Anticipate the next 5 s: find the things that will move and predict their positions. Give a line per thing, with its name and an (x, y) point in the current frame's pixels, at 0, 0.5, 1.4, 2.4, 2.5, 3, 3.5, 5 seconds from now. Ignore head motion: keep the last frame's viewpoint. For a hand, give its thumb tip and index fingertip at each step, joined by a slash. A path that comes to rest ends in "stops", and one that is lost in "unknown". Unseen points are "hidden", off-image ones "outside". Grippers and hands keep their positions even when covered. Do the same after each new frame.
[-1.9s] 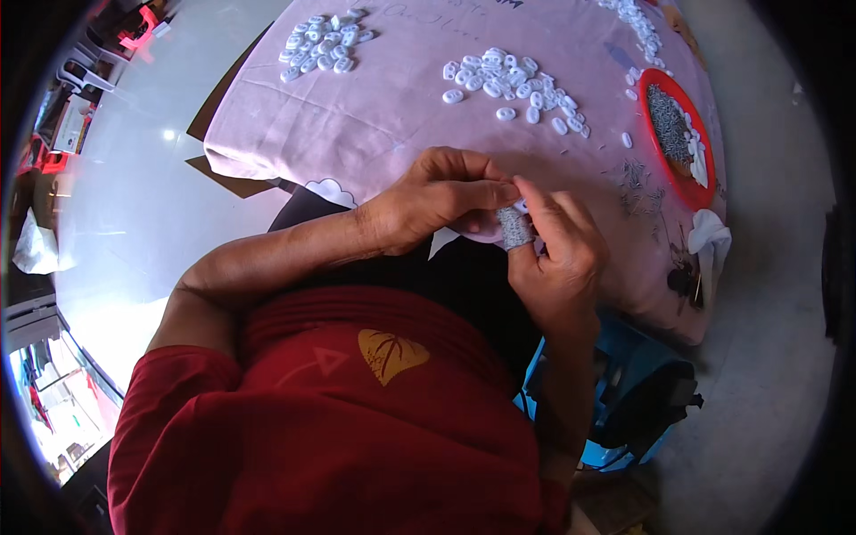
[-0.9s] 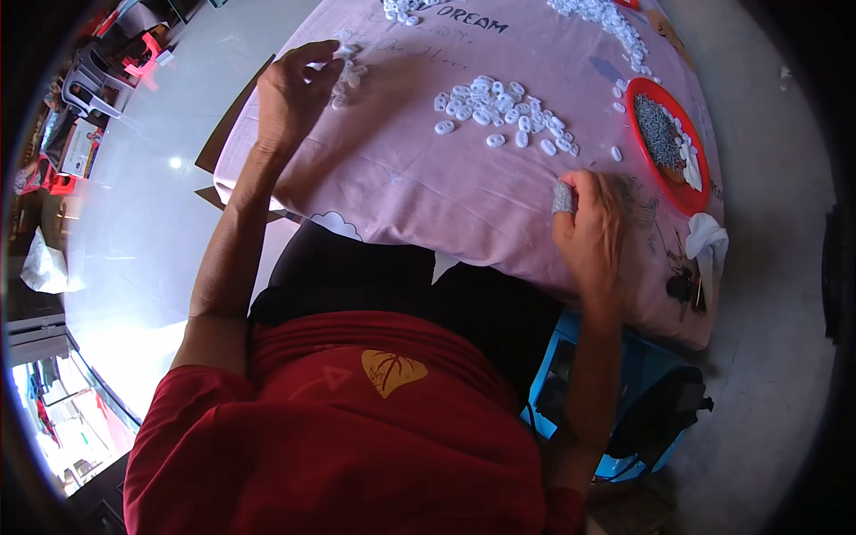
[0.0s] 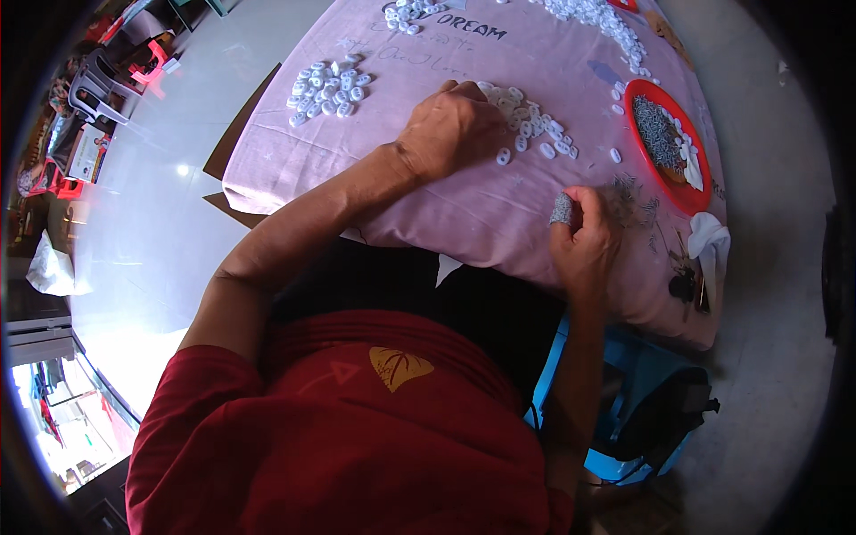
small white plastic ring insert: hidden hidden (528, 176) (532, 214) (529, 214) (533, 221) (530, 226) (516, 235)
left hand: (502, 137)/(501, 123) (508, 150)/(505, 143) (520, 169)/(530, 164) (521, 218)/(536, 208) (519, 217)/(534, 207) (519, 223)/(540, 215) (520, 229)/(539, 222) (516, 229)/(528, 222)
right hand: (570, 208)/(573, 192) (570, 206)/(575, 192) (572, 210)/(577, 196) (544, 240)/(550, 226) (548, 243)/(553, 228) (546, 249)/(553, 231) (538, 247)/(545, 233) (531, 240)/(534, 233)

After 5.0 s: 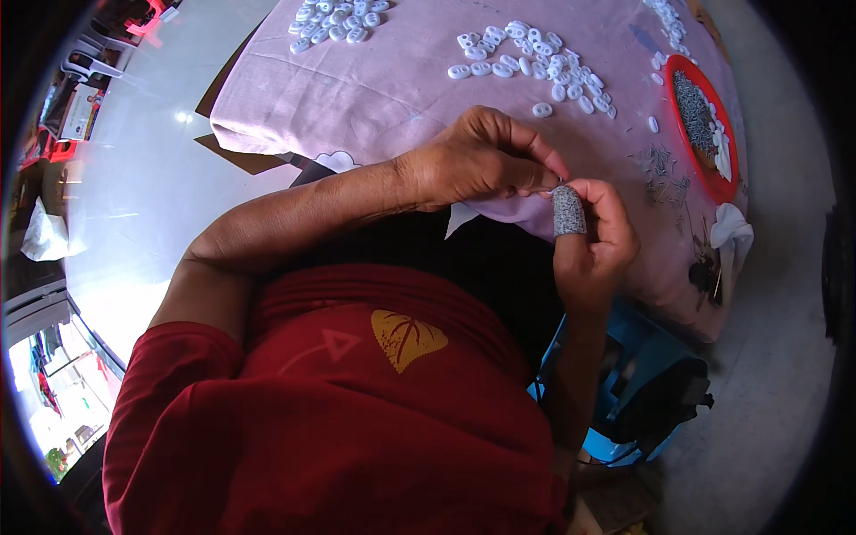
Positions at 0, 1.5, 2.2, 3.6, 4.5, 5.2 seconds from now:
white oval two-hole plastic shell: (542, 110) (542, 110) (542, 110) (579, 172) (571, 181) (564, 179)
small white plastic ring insert: (550, 190) (542, 190) (542, 187) (536, 147) (553, 164) hidden
left hand: (551, 183)/(564, 178) (544, 180)/(558, 174) (543, 179)/(560, 174) (526, 139)/(541, 134) (542, 165)/(555, 160) (538, 167)/(551, 162)
right hand: (565, 198)/(570, 192) (564, 195)/(563, 182) (567, 200)/(565, 181) (585, 186)/(574, 161) (580, 204)/(572, 170) (569, 201)/(564, 169)

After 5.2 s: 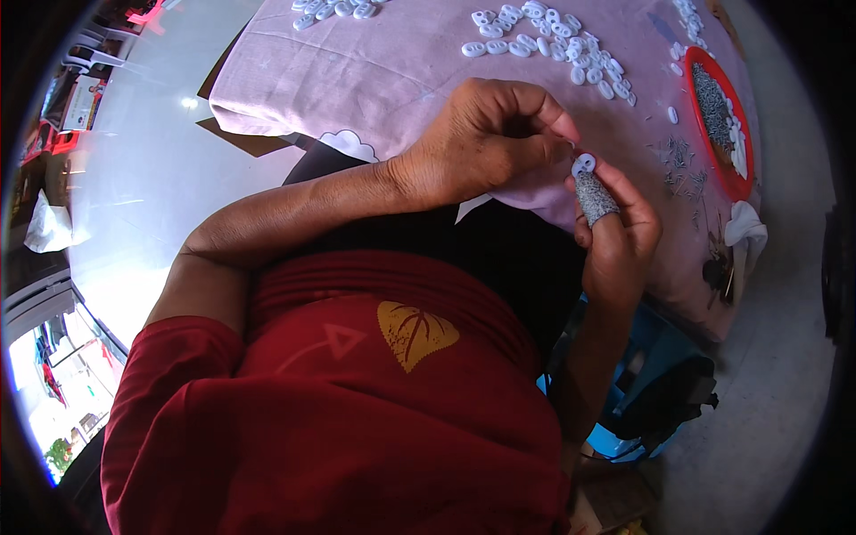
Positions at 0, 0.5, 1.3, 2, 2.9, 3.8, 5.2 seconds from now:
white oval two-hole plastic shell: (584, 165) (584, 165) (590, 171) (585, 175) (592, 178) hidden (589, 185)
left hand: (559, 151)/(572, 146) (556, 152)/(565, 144) (553, 145)/(569, 139) (560, 169)/(580, 159) (560, 169)/(578, 162) (561, 162)/(578, 153) (559, 149)/(573, 144)
right hand: (588, 189)/(584, 154) (590, 189)/(582, 155) (598, 197)/(591, 163) (593, 199)/(595, 160) (594, 199)/(601, 161) (583, 185)/(587, 175) (593, 201)/(595, 178)

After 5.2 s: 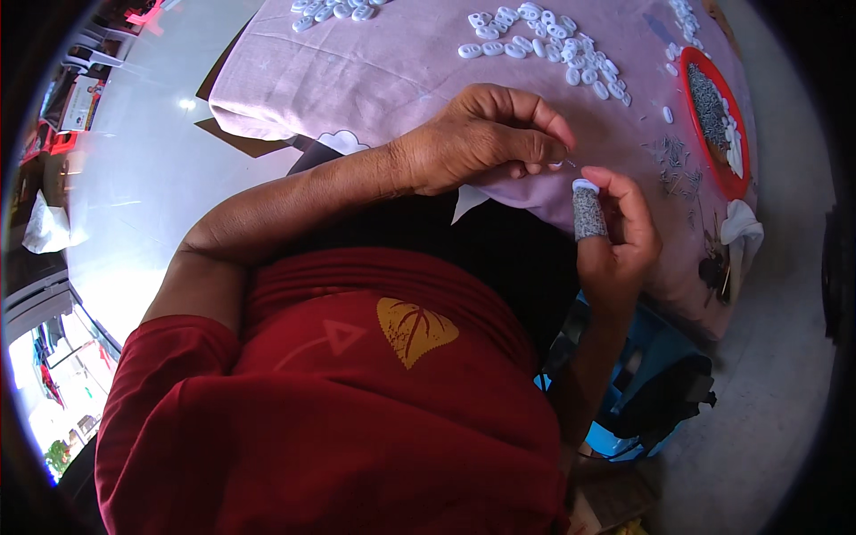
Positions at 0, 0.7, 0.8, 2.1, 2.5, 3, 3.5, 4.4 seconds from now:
white oval two-hole plastic shell: (584, 185) (575, 190) (575, 189) (576, 175) (577, 173) (570, 170) (581, 166) (575, 177)
small white plastic ring insert: (559, 163) hidden hidden (560, 181) (564, 178) (558, 176) hidden hidden
left hand: (556, 149)/(570, 144) (557, 174)/(573, 164) (557, 175)/(573, 165) (555, 169)/(570, 159) (556, 165)/(570, 156) (557, 162)/(567, 157) (568, 155)/(572, 150) (576, 159)/(571, 174)
right hand: (589, 201)/(591, 178) (586, 205)/(584, 170) (585, 205)/(583, 170) (589, 193)/(582, 161) (589, 194)/(585, 164) (585, 193)/(579, 157) (563, 187)/(587, 146) (565, 188)/(585, 149)

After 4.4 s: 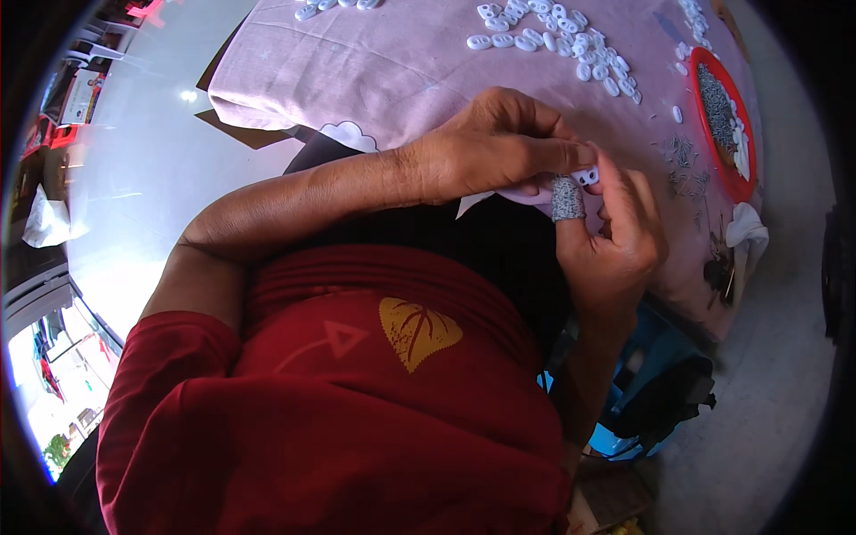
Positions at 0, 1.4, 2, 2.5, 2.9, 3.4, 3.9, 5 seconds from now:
white oval two-hole plastic shell: (586, 175) (582, 167) (588, 164) (550, 92) hidden hidden hidden hidden
left hand: (587, 156)/(582, 171) (580, 149)/(582, 158) (575, 148)/(582, 157) (520, 68)/(536, 78) outside (509, 28)/(513, 13) (582, 78)/(596, 66) (581, 89)/(599, 79)
right hand: (575, 185)/(596, 147) (584, 181)/(586, 143) (589, 181)/(600, 144) (580, 208)/(597, 168) outside outside (660, 221)/(661, 187) (659, 178)/(663, 166)

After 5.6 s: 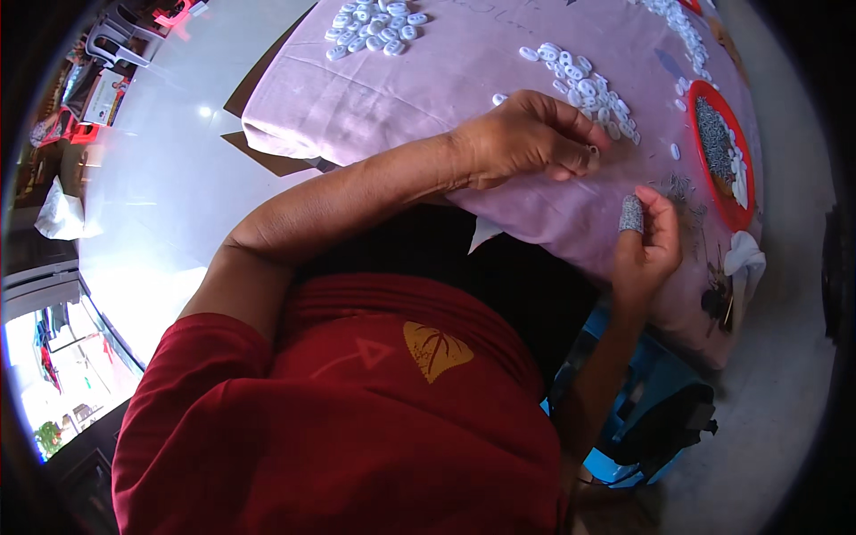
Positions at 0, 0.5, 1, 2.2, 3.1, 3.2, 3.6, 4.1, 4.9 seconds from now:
small white plastic ring insert: (593, 151) (590, 150) hidden (588, 223) (584, 227) (582, 226) (582, 227) (583, 220) (595, 214)
left hand: (591, 151)/(607, 146) (594, 137)/(600, 154) (594, 157)/(604, 161) (587, 217)/(609, 204) (587, 219)/(597, 214) (588, 219)/(598, 214) (587, 216)/(596, 214) (587, 209)/(599, 207) (586, 212)/(601, 208)
right hand: (631, 206)/(639, 189) (628, 208)/(629, 189) (625, 216)/(628, 194) (606, 240)/(614, 216) (602, 240)/(609, 218) (600, 242)/(606, 218) (598, 237)/(608, 213) (597, 230)/(597, 214) (601, 238)/(607, 227)

